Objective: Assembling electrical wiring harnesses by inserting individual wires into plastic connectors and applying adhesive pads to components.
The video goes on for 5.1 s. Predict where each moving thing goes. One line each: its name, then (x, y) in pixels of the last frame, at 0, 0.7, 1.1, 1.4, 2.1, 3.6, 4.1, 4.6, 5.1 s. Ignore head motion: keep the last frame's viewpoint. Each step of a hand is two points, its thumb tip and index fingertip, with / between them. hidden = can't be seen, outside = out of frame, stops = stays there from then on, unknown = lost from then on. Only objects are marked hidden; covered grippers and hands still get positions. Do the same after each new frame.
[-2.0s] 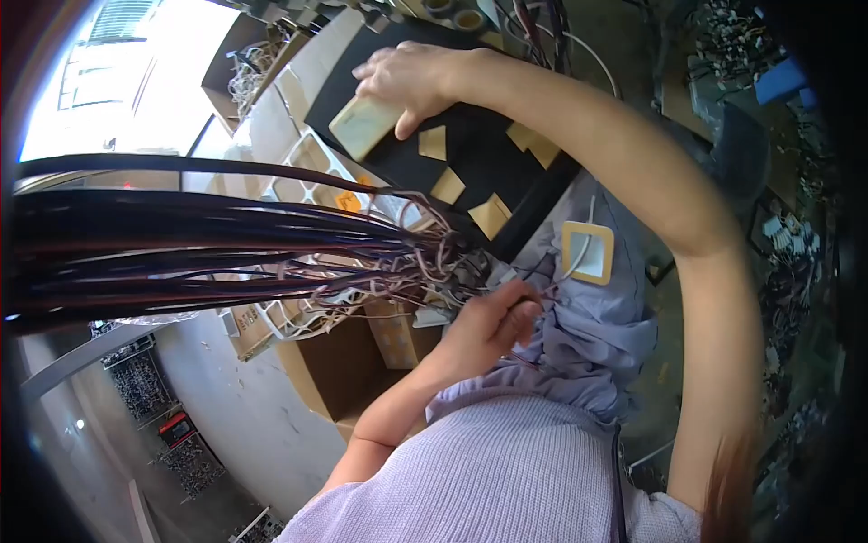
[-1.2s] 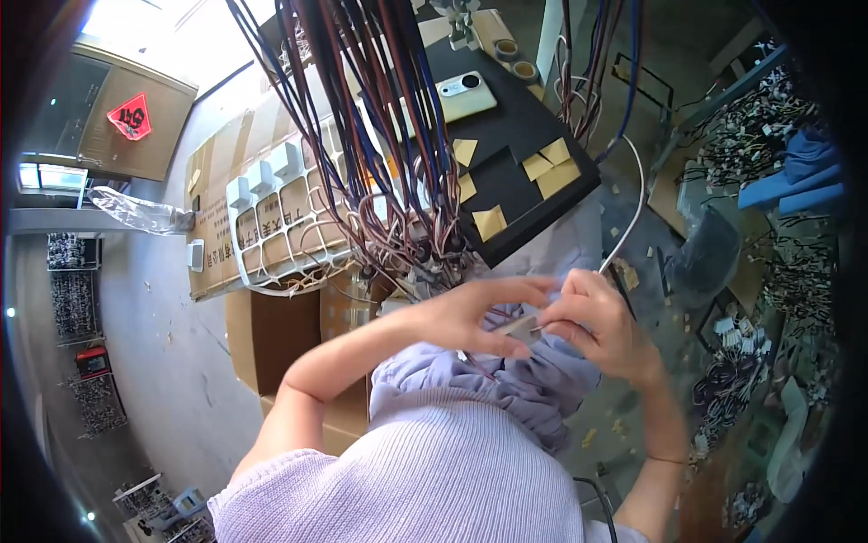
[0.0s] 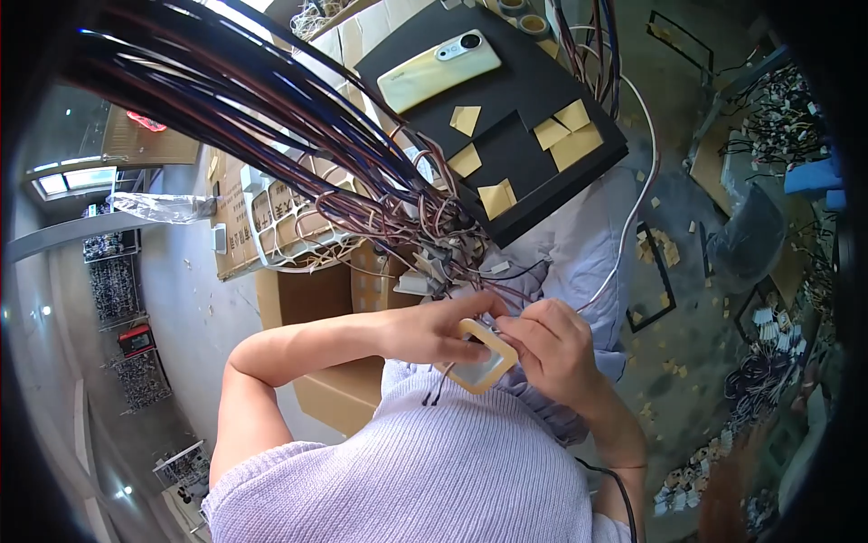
white plastic housing with yellow rim: (480, 357) (470, 428) (457, 428) (454, 389) (550, 246) (403, 300) (376, 296) stops
multicolored wire harness: (597, 295) (578, 363) (597, 371) (612, 339) (562, 174) (199, 441) (365, 303) hidden hidden
multicolored wire harness: hidden hidden hidden hidden hidden (576, 16) (825, 191) (718, 359) (497, 303)
left hand: (483, 361)/(499, 329) (464, 440)/(490, 413) (473, 430)/(495, 413) (477, 401)/(503, 379) (525, 249)/(541, 228) (201, 422)/(213, 423) (203, 249)/(160, 204) (560, 443)/(581, 440) (391, 336)/(388, 333)
right hand: (512, 341)/(507, 328) (496, 415)/(498, 406) (518, 410)/(524, 405) (512, 389)/(514, 375) (520, 331)/(526, 326) (561, 22)/(583, 20) (833, 212)/(815, 168) (816, 319)/(816, 289) (605, 344)/(664, 346)

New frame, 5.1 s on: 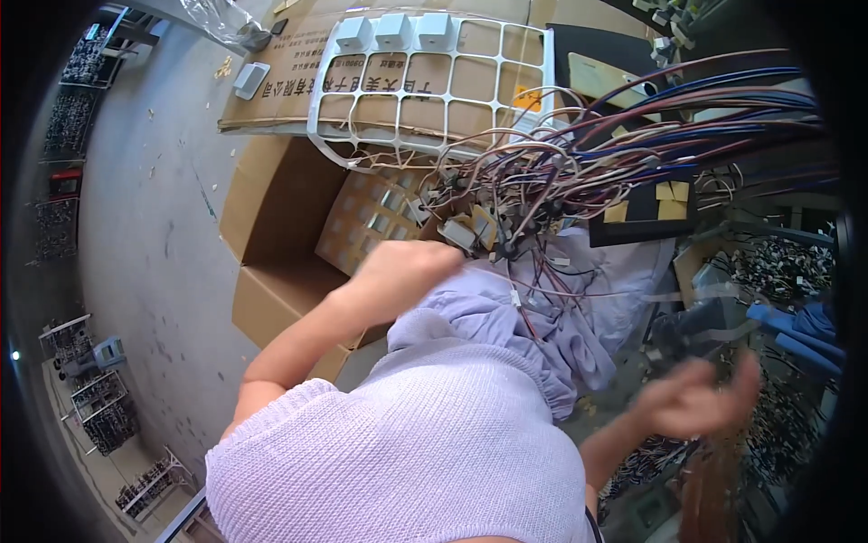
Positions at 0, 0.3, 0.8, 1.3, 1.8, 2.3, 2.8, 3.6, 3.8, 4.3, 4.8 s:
white plastic housing with yellow rim: (434, 33) (434, 33) (455, 35) outside (331, 102) (645, 273) (649, 284) (604, 313) (597, 305) (598, 304) (664, 327)
multicolored wire harness: (583, 293) (452, 210) (453, 66) (447, 66) (417, 131) (689, 345) (678, 323) (686, 338) (670, 343) (666, 338) (652, 307)
left hand: (449, 278)/(445, 273) (436, 200)/(440, 207) (471, 44)/(452, 21) outside (282, 110)/(341, 62) (642, 307)/(644, 253) (647, 321)/(651, 271) (606, 306)/(609, 311) (582, 328)/(598, 322) (595, 311)/(606, 306) (633, 293)/(649, 292)
right hand: (708, 354)/(745, 361) (460, 236)/(472, 222) (459, 73)/(468, 69) (458, 78)/(466, 74) (467, 169)/(454, 115) (698, 341)/(695, 334) (676, 326)/(682, 323) (638, 327)/(646, 329) (621, 329)/(627, 327) (617, 322)/(632, 321) (643, 353)/(688, 311)

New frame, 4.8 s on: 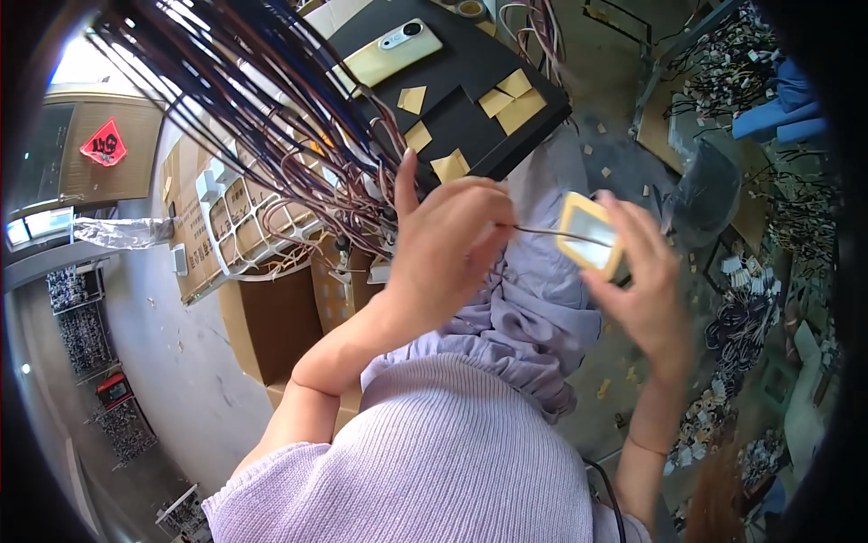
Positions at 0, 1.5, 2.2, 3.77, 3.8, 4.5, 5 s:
white plastic housing with yellow rim: (590, 235) (591, 210) (574, 222) (606, 216) (610, 219) (580, 184) (566, 169)
multicolored wire harness: (542, 231) (555, 244) (546, 274) (582, 257) (581, 257) (534, 182) (526, 158)
left hand: (504, 236)/(509, 225) (535, 248)/(536, 237) (446, 188)/(592, 248) (495, 291)/(569, 247) (503, 295)/(568, 247) (514, 182)/(516, 171) (498, 152)/(498, 137)
right hand: (588, 279)/(599, 198) (572, 248)/(581, 248) (561, 275)/(573, 276) (602, 257)/(604, 253) (600, 257)/(602, 253) (478, 68)/(480, 65) (487, 69)/(491, 66)

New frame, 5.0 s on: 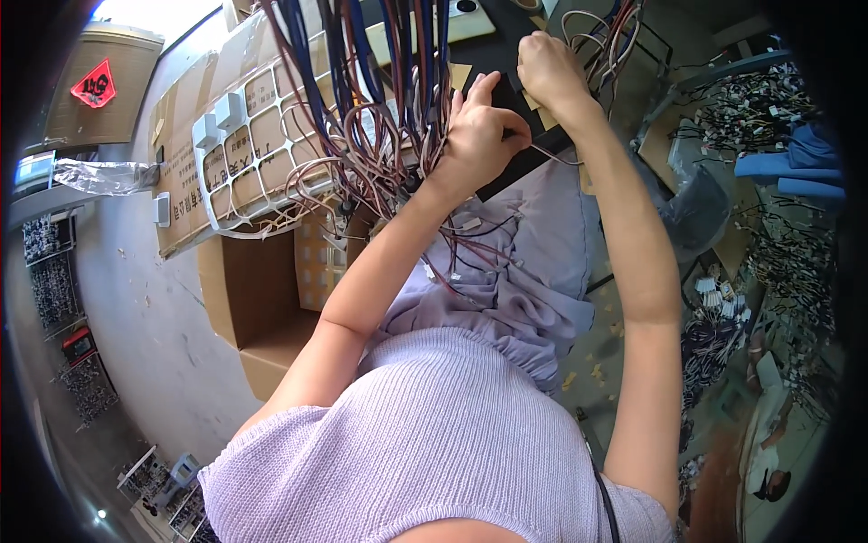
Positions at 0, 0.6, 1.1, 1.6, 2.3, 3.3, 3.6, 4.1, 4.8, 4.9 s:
white plastic housing with yellow rim: (586, 174) (596, 167) (593, 171) (585, 175) (577, 167) (543, 241) (532, 265) (389, 211) (389, 316) (417, 358)
multicolored wire harness: (549, 155) (556, 155) (558, 194) (559, 198) (551, 193) (581, 226) (438, 335) (508, 106) (527, 109) (530, 109)
black adhesive foam pad: hidden (564, 84) (578, 207) (576, 203) (567, 194) (560, 223) (487, 337) hidden hidden hidden
left hand: (523, 143)/(526, 130) (525, 143)/(525, 133) (550, 200)/(542, 201) (556, 206)/(550, 204) (544, 202)/(540, 196) (535, 229)/(546, 208) (522, 250)/(536, 223) (494, 245)/(506, 243) (386, 333)/(410, 328) (437, 371)/(455, 355)
right hand: (526, 61)/(530, 59) (580, 105)/(583, 101) (585, 208)/(596, 194) (583, 204)/(599, 192) (565, 199)/(611, 171) (562, 239)/(576, 210) (499, 336)/(497, 317) (468, 244)/(492, 231) (461, 358)/(470, 352) (472, 371)/(481, 363)

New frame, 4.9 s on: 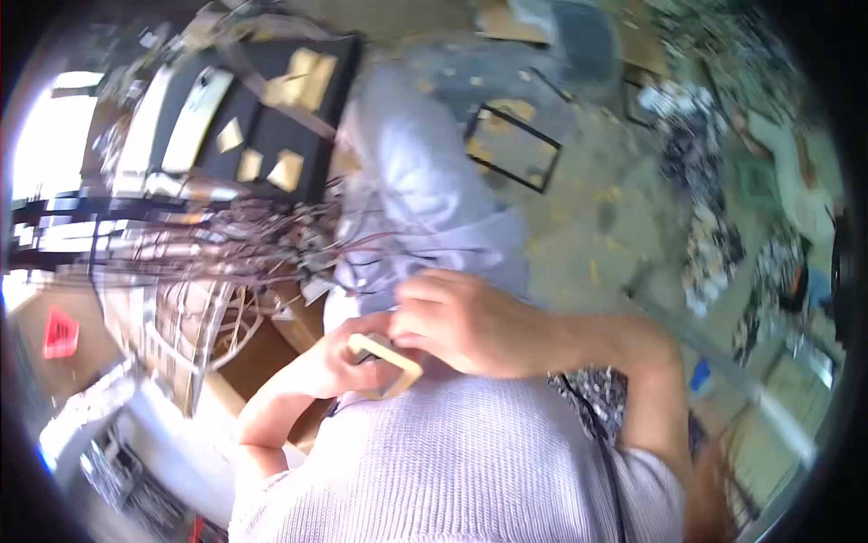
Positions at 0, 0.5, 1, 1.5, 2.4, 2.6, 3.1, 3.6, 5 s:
white plastic housing with yellow rim: (381, 367) (437, 261) (419, 200) (356, 139) (354, 132) (388, 265) (355, 307) (343, 305) (343, 305)
multicolored wire harness: (292, 111) (421, 223) (408, 88) (326, 92) (362, 164) (429, 150) (380, 354) (276, 303) hidden
multicolored wire harness: hidden hidden hidden hidden hidden hidden hidden outside (414, 139)
left hand: (397, 367)/(411, 341) (421, 277)/(434, 239) (401, 227)/(373, 194) (323, 156)/(316, 126) (310, 133)/(331, 117) (370, 289)/(379, 243) (281, 408)/(312, 401) (163, 353)/(107, 384) (234, 127)/(255, 117)
right hand: (407, 351)/(408, 338) (417, 221)/(418, 220) (391, 182)/(398, 169) (360, 184)/(402, 158) (380, 221)/(367, 216) (446, 165)/(374, 155) (375, 317)/(387, 302) outside outside/(588, 0)

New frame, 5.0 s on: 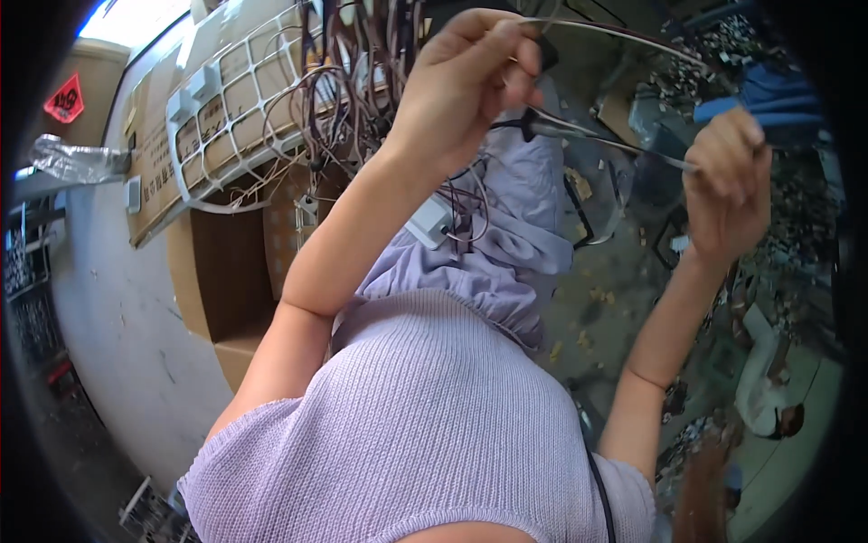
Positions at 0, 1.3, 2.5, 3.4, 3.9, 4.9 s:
multicolored wire harness: (631, 147) (592, 201) (547, 154) (560, 156) (571, 110) (562, 129)
left hand: (510, 24)/(527, 34) (550, 225)/(557, 197) (521, 163)/(543, 179) (543, 179)/(543, 204) (570, 171)/(540, 98) (324, 199)/(331, 213)
right hand: (751, 158)/(749, 160) (688, 163)/(650, 197) (597, 120)/(557, 111) (579, 120)/(553, 126) (584, 127)/(576, 121) (681, 149)/(681, 142)

